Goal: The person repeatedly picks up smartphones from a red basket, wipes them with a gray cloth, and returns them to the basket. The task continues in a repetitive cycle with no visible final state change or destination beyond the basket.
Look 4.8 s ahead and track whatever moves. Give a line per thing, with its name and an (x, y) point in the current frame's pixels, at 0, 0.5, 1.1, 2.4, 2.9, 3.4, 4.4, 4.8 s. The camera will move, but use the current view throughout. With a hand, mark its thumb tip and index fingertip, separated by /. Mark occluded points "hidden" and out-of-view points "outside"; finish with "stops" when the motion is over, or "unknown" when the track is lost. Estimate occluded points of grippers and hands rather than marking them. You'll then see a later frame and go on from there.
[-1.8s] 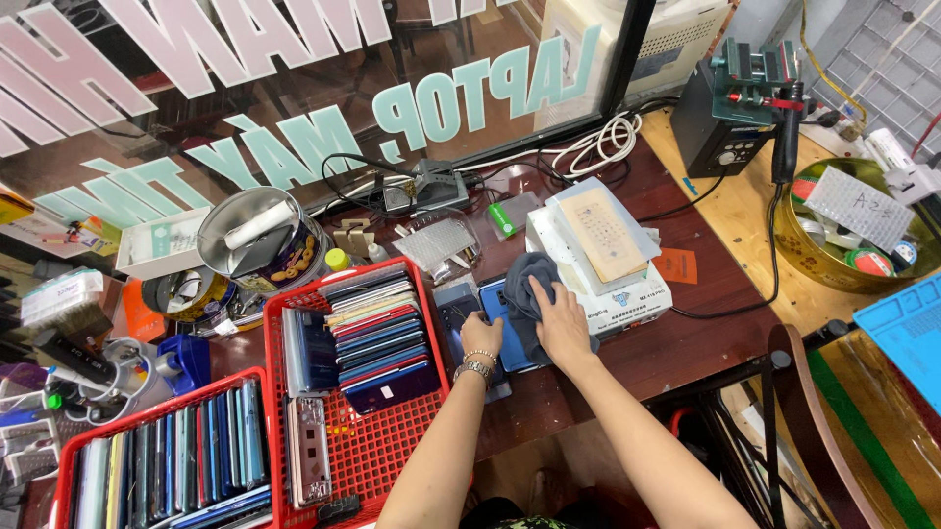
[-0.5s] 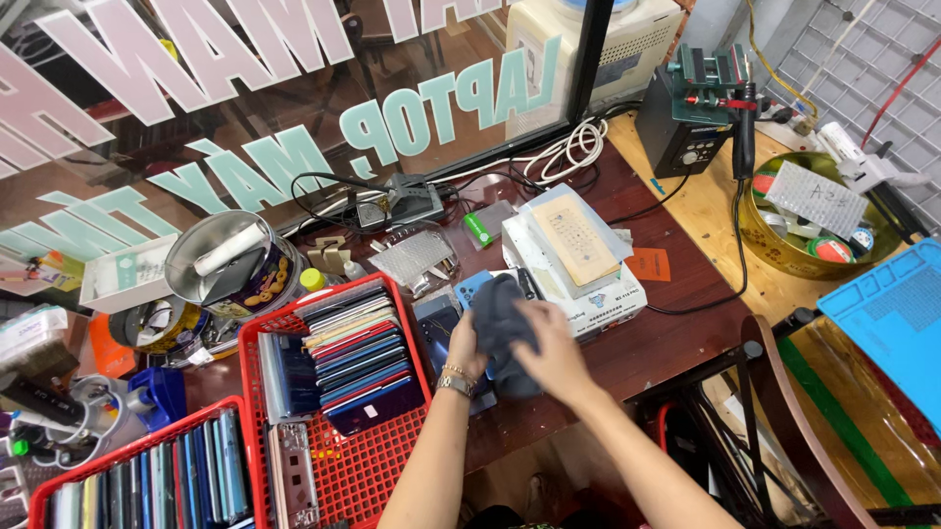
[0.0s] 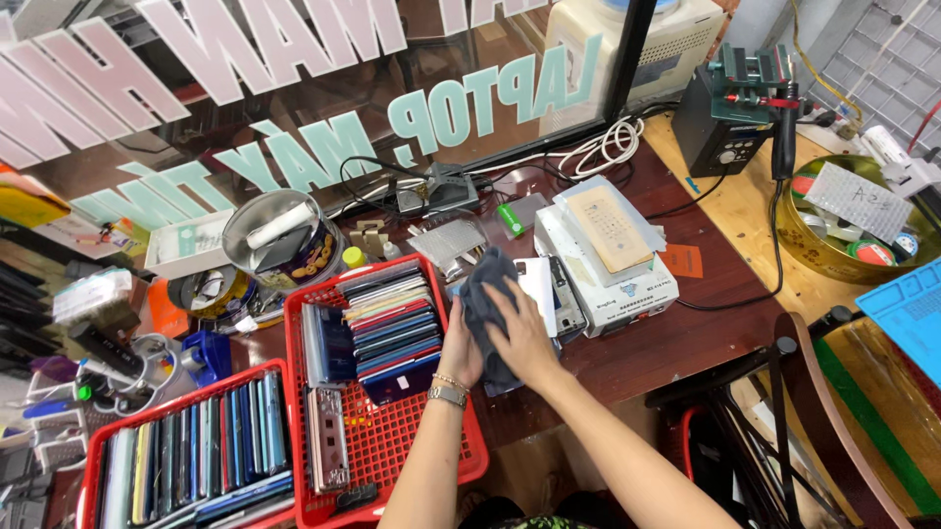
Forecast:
gray cloth: (491, 306) (510, 339) (487, 338) (478, 330) (604, 306) (539, 291) (523, 319) (523, 319)
light blue phone back: (463, 304) (449, 332) (412, 369) (397, 386) (397, 386) (397, 386) (397, 386) hidden
white phone back: (537, 291) (537, 291) (537, 291) (537, 291) (536, 291) (520, 300) (423, 328) (399, 388)
left hand: (455, 299)/(487, 290) (414, 320)/(439, 308) (379, 371)/(376, 366) (442, 310)/(434, 296) (534, 305)/(505, 292) (519, 309)/(523, 289) (410, 338)/(406, 320) (360, 405)/(350, 392)
right hand: (493, 326)/(494, 284) (514, 344)/(511, 308) (445, 354)/(444, 332) (501, 343)/(484, 303) (625, 300)/(625, 266) (546, 288)/(553, 254) (467, 333)/(470, 307) (426, 376)/(414, 374)

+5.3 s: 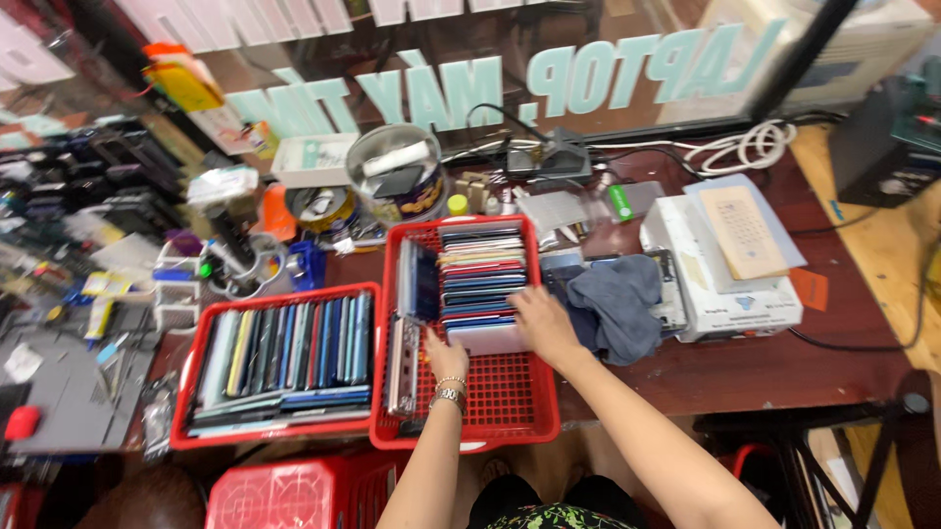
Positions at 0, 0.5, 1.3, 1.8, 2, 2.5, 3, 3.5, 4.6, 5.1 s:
gray cloth: (616, 306) (638, 301) (652, 293) (661, 299) (669, 294) (648, 285) (594, 282) (650, 296) (644, 299) (623, 303)
dark navy phone back: (568, 293) (572, 288) (578, 284) (590, 287) (599, 287) (612, 322) (564, 249) (611, 277) (547, 287) (483, 305)
left hand: (449, 336)/(430, 320) (576, 307)/(554, 275) (605, 318)/(552, 291) (592, 297)/(565, 277) (599, 287)/(585, 280) (626, 307)/(623, 280) (547, 261)/(562, 254) (631, 278)/(578, 249) (532, 278)/(532, 262) (444, 301)/(435, 288)
right hand: (522, 317)/(514, 300) (651, 290)/(656, 263) (662, 282)/(669, 260) (666, 285)/(675, 265) (666, 281)/(689, 256) (664, 288)/(680, 249) (594, 312)/(597, 276) (656, 268)/(616, 272) (613, 308)/(633, 267) (512, 305)/(505, 289)

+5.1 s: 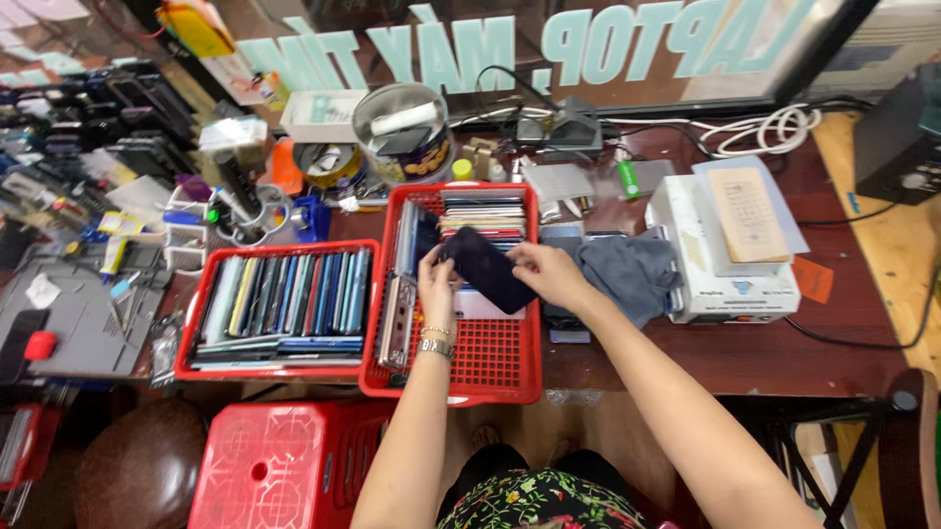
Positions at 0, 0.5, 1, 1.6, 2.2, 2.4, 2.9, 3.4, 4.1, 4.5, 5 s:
gray cloth: (625, 276) (625, 276) (625, 276) (699, 273) (728, 309) (720, 300) (679, 268) (645, 279) (681, 268) (672, 262) (674, 251)
dark navy phone back: (487, 269) (477, 311) (496, 309) (481, 303) stops
blue Samsung phone back: (646, 270) (646, 270) (646, 270) (646, 270) (660, 272) (657, 271) (637, 267) (631, 249) (645, 260) (633, 265) (629, 266)
black phone back: hidden hidden hidden hidden hidden hidden hidden (611, 228) (592, 239) stops
left hand: (449, 263)/(442, 249) (457, 320)/(462, 316) (464, 294)/(433, 280) (602, 268)/(598, 262) (648, 300)/(609, 273) (647, 288)/(630, 274) (606, 262)/(623, 267) (606, 255)/(605, 252) (626, 253)/(630, 244) (613, 259)/(620, 250) (615, 265)/(620, 249)
right hand: (515, 270)/(511, 255) (502, 300)/(493, 294) (528, 271)/(528, 241) (710, 280)/(724, 256) (742, 315)/(748, 294) (736, 297)/(753, 276) (693, 244)/(700, 239) (635, 274)/(642, 261) (672, 267)/(700, 252) (688, 239)/(704, 238) (688, 226)/(699, 230)

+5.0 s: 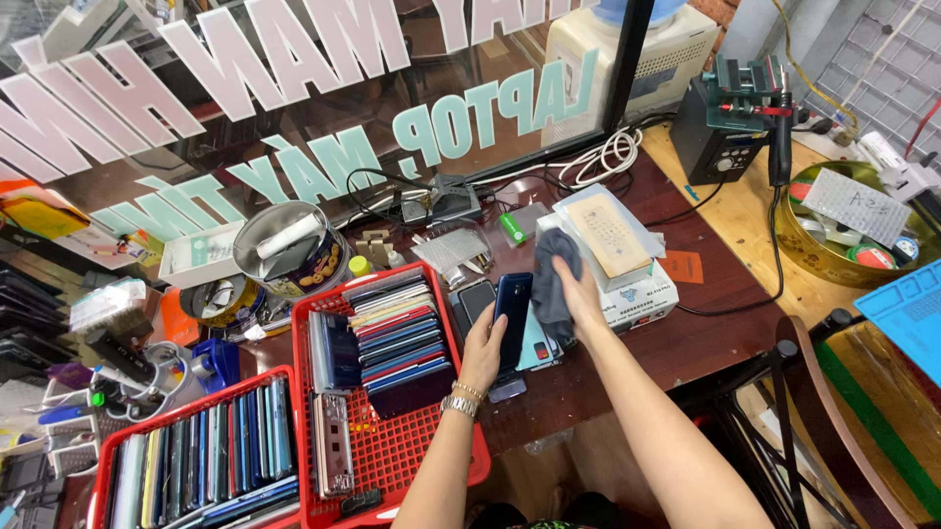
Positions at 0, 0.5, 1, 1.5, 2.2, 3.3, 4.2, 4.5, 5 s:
gray cloth: (554, 282) (483, 287) (474, 316) (528, 317) (528, 317) (550, 302) (527, 314) (506, 319) (517, 284)
blue Samsung phone back: (512, 319) (478, 311) (452, 290) (434, 337) (402, 406) (407, 401) stops
black phone back: (476, 304) (476, 304) (476, 304) (476, 304) (476, 304) (496, 321) (498, 312) (489, 297) (512, 341)
left hand: (504, 319)/(505, 302) (472, 298)/(473, 275) (443, 296)/(448, 280) (415, 340)/(412, 324) (381, 406)/(388, 402) (483, 328)/(470, 323) (471, 302)/(462, 285) (476, 303)/(490, 297) (510, 317)/(510, 296)
right hand: (550, 262)/(565, 259) (492, 319)/(500, 286) (492, 348)/(491, 319) (459, 343)/(453, 323) (425, 389)/(412, 387) (561, 299)/(568, 284) (524, 310)/(531, 280) (501, 362)/(501, 331) (524, 287)/(543, 261)

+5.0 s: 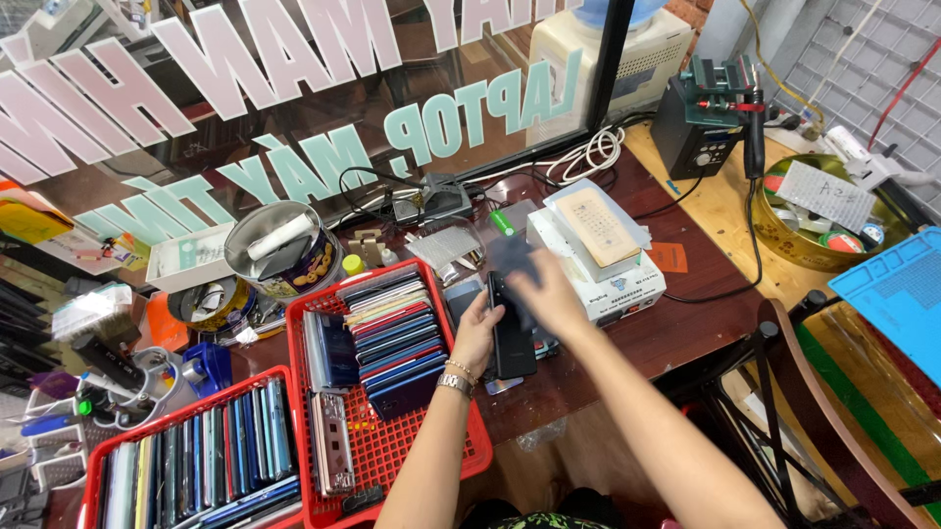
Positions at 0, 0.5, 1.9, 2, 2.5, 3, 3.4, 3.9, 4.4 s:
gray cloth: (512, 275) (479, 288) (513, 323) (513, 323) (513, 323) (513, 323) (521, 317) (559, 303) (553, 307)
black phone back: (509, 329) (488, 337) (425, 339) (411, 346) (393, 404) (402, 399) stops
charcoal phone back: (475, 330) (475, 330) (475, 330) (475, 330) (475, 330) (475, 330) (475, 330) (469, 313) (481, 303)
left hand: (506, 308)/(505, 288) (476, 294)/(477, 275) (411, 328)/(408, 321) (396, 337)/(392, 329) (372, 413)/(367, 403) (366, 400)/(343, 394) (464, 322)/(456, 308) (503, 335)/(458, 306) (509, 317)/(459, 293)
right hand: (519, 276)/(536, 251) (483, 315)/(496, 279) (468, 327)/(468, 308) (451, 346)/(439, 336) (428, 379)/(413, 380) (438, 345)/(428, 325) (529, 316)/(522, 288) (571, 298)/(567, 275) (566, 299)/(562, 277)

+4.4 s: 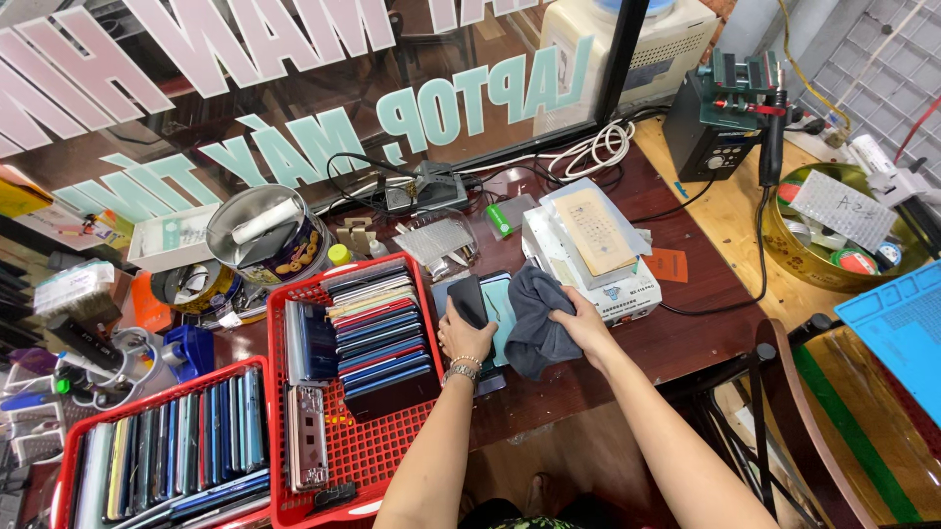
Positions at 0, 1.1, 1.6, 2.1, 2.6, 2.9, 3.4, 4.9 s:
gray cloth: (540, 319) (495, 284) (527, 306) (528, 298) (494, 294) (503, 318) (503, 318) (540, 311)
charcoal phone back: (469, 306) hidden (480, 324) (478, 331) (438, 332) (404, 349) (370, 410) (375, 398)
left hand: (494, 324)/(445, 296) (438, 305)/(470, 310) (453, 319)/(474, 302) (455, 318)/(478, 304) (422, 333)/(431, 314) (403, 355)/(392, 341) (359, 413)/(356, 409) (481, 328)/(436, 293)
right hand: (553, 314)/(551, 289) (490, 314)/(506, 281) (533, 290)/(539, 260) (532, 279)/(543, 250) (496, 308)/(499, 272) (432, 340)/(429, 321) (396, 394)/(381, 394) (539, 307)/(543, 289)

